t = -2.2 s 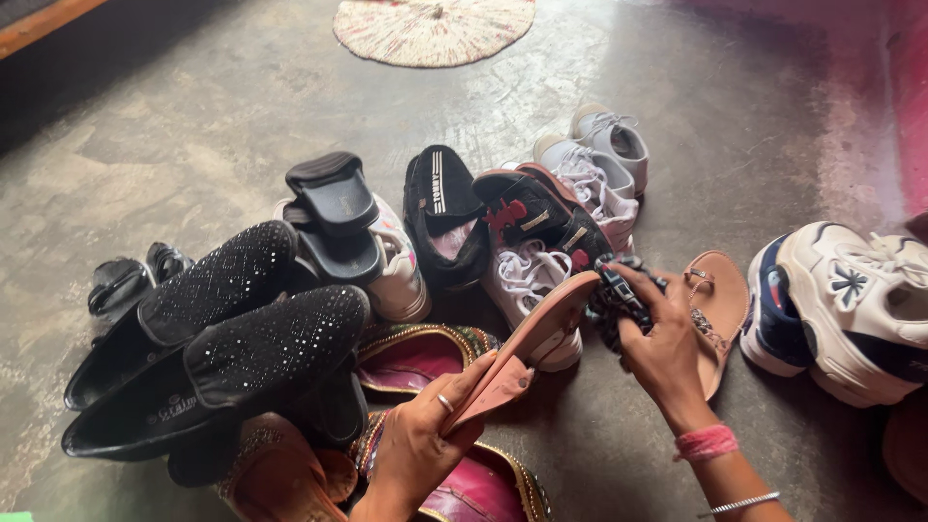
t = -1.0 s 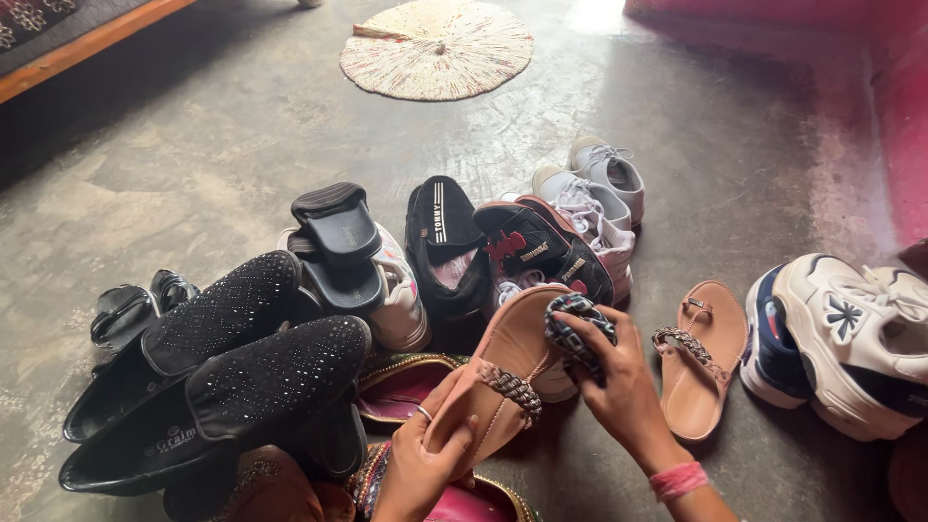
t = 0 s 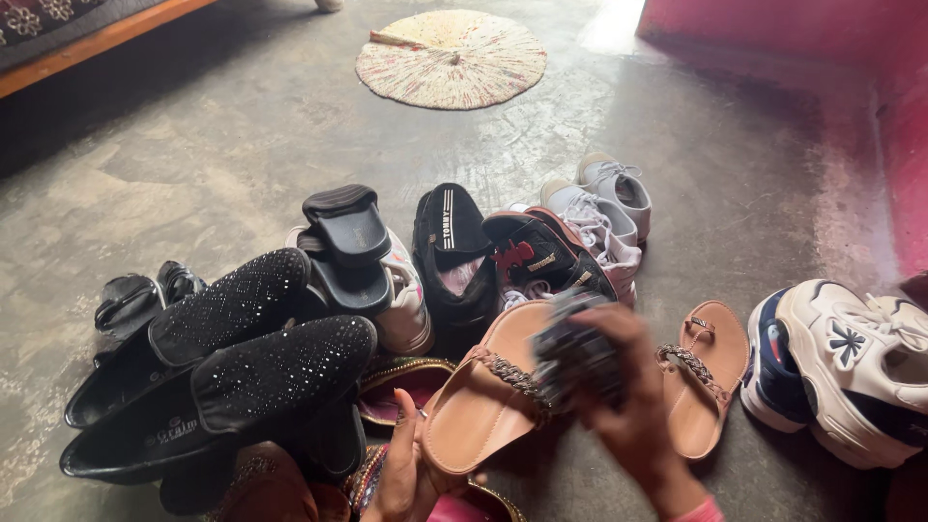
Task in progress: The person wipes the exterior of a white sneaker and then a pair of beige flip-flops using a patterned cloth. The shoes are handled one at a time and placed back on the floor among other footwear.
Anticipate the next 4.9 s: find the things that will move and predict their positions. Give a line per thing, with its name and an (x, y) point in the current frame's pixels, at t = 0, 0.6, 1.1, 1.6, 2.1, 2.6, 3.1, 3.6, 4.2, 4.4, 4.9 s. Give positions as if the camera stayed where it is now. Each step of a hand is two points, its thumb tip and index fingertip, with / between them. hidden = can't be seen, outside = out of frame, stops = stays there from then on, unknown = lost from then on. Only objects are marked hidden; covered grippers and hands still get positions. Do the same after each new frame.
blue patterned cloth: (574, 352) (479, 412) (464, 428) (442, 443) (431, 476) (604, 371) (518, 389) (558, 359) (586, 339) (565, 347) (593, 339)
left hand: (397, 396)/(468, 392) (410, 395)/(464, 376) (420, 403)/(464, 387) (418, 401)/(463, 393) (411, 394)/(471, 400) (422, 404)/(458, 421) (428, 409)/(449, 424) (428, 409)/(439, 429) (424, 410)/(435, 430) (418, 406)/(429, 428) (404, 391)/(426, 408)
right hand: (570, 387)/(581, 324) (486, 466)/(464, 407) (472, 471)/(442, 393) (456, 481)/(434, 435) (449, 518)/(417, 481) (601, 404)/(581, 364) (517, 426)/(505, 382) (558, 389)/(538, 352) (582, 374)/(571, 325) (568, 389)/(548, 343) (582, 375)/(574, 331)

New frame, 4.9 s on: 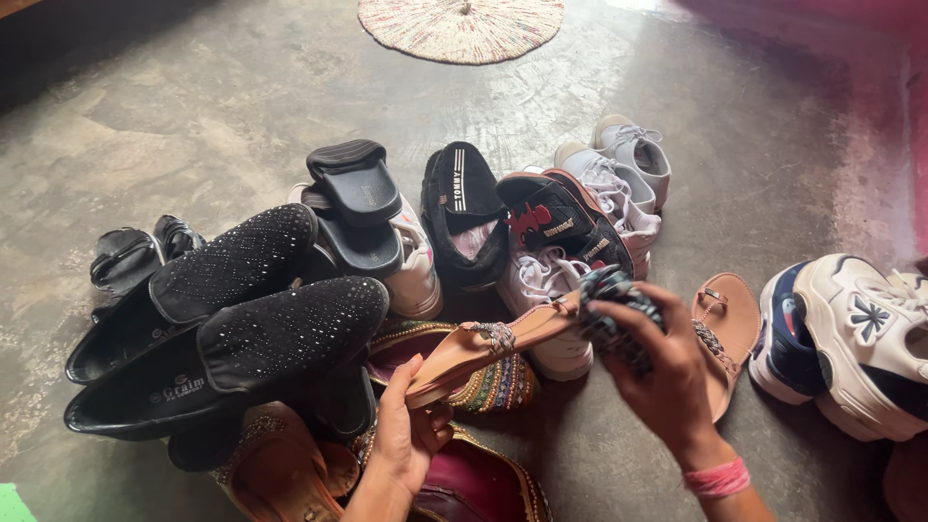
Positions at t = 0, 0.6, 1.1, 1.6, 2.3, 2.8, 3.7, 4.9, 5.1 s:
beige flip-flop with braided strap: (505, 341) (506, 343) (509, 342) (509, 341) (509, 339) (506, 342) (503, 346) (513, 347) (528, 348)
blue patterned cloth: (616, 313) (599, 321) (613, 312) (609, 315) (611, 313) (593, 325) (564, 340) (638, 317) (646, 325)
left hand: (416, 359)/(437, 376) (419, 364)/(435, 376) (419, 365)/(434, 375) (420, 364)/(436, 374) (419, 366)/(436, 375) (418, 367)/(438, 376) (419, 368)/(438, 377) (425, 366)/(443, 376) (461, 378)/(467, 370)
right hand: (601, 349)/(598, 304) (592, 356)/(586, 312) (601, 347)/(599, 299) (599, 347)/(597, 301) (605, 348)/(600, 301) (587, 357)/(580, 316) (571, 374)/(557, 334) (644, 336)/(650, 293) (659, 309)/(657, 285)

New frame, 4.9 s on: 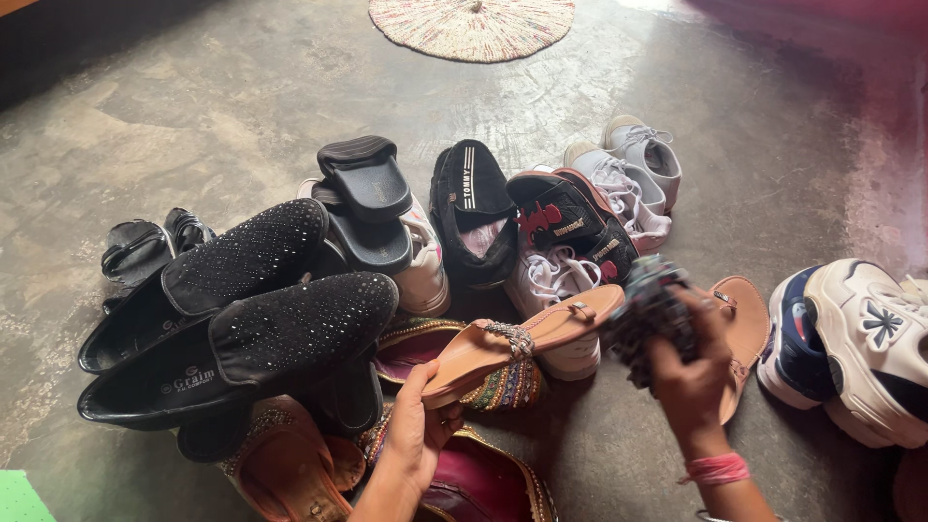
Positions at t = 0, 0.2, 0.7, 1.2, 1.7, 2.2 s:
beige flip-flop with braided strap: (522, 344) (538, 346) (571, 344) (534, 398) (485, 428) (503, 428)
blue patterned cloth: (650, 316) (656, 325) (698, 309) (588, 350) (488, 389) (534, 376)
left hand: (435, 362)/(452, 372) (470, 374)/(476, 366) (516, 421)/(513, 355) (526, 418)/(533, 341) (477, 410)/(476, 383) (486, 418)/(500, 361)
right hand: (656, 335)/(662, 292) (671, 308)/(668, 284) (657, 325)/(686, 284) (570, 392)/(598, 330) (474, 439)/(475, 394) (533, 411)/(529, 362)

